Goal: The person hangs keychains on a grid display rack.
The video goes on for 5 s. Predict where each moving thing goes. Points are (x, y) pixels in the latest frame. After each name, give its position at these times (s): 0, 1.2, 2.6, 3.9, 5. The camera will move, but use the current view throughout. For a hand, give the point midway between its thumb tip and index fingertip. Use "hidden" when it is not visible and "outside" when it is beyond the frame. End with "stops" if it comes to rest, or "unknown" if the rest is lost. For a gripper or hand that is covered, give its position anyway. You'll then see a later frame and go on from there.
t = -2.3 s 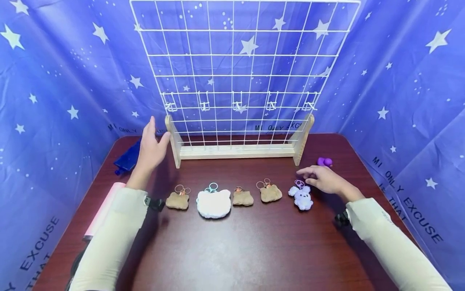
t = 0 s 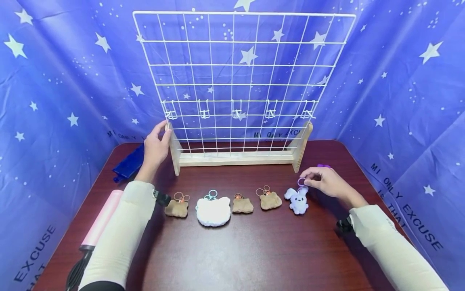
purple plush keychain: (298, 200) (301, 152) (300, 135) (303, 132) (303, 132)
right hand: (308, 181) (316, 137) (317, 118) (303, 154) (266, 185)

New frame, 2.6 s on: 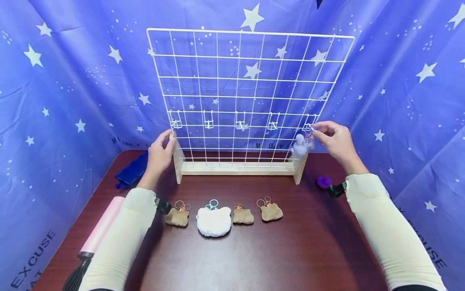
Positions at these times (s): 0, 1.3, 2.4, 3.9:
right hand: (318, 130) (304, 165) (267, 195) (268, 202)

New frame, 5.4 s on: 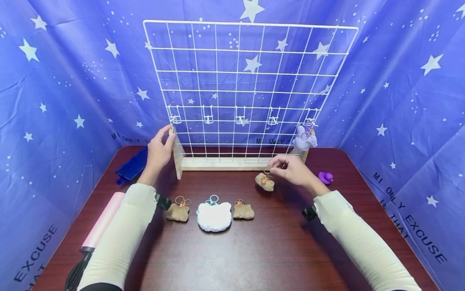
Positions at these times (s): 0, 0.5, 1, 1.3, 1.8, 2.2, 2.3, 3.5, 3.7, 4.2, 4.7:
brown plush keychain: (264, 182) (269, 171) (272, 155) (270, 150) (272, 143) (271, 143) (271, 143) (269, 139) stops
right hand: (274, 169) (278, 157) (283, 141) (283, 135) (285, 127) (283, 127) (283, 127) (276, 156) (268, 163) (252, 184) (245, 198)

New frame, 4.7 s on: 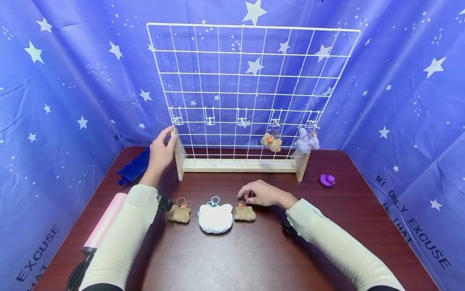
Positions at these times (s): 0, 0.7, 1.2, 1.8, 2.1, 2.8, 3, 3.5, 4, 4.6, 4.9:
right hand: (246, 200) (244, 204) (244, 206) (245, 209) (248, 207) (250, 203) (246, 203) (244, 208) (242, 209) (243, 202) (245, 193)

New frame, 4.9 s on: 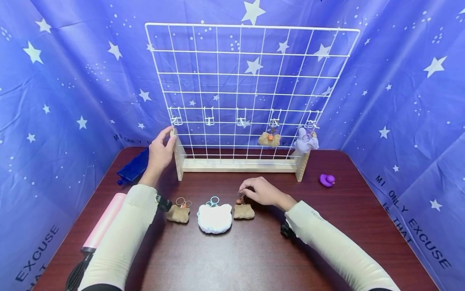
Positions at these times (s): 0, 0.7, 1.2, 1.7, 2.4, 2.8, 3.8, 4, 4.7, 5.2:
brown plush keychain: (243, 211) (248, 188) (248, 172) (248, 160) (243, 149) (243, 146) (244, 145) (244, 145) (241, 142) (241, 142)
right hand: (244, 193) (251, 170) (255, 154) (255, 141) (253, 130) (253, 127) (251, 125) (252, 127) (278, 137) (313, 134)

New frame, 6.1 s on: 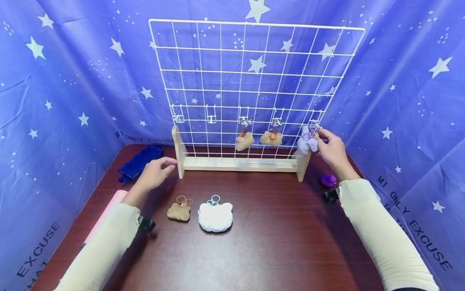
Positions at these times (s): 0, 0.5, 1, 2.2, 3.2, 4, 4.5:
brown plush keychain: (179, 212) (179, 212) (179, 212) (179, 211) (182, 203) (192, 185) (199, 175)
left hand: (177, 164) (182, 195) (183, 199) (181, 198) (184, 187) (193, 170) (199, 160)

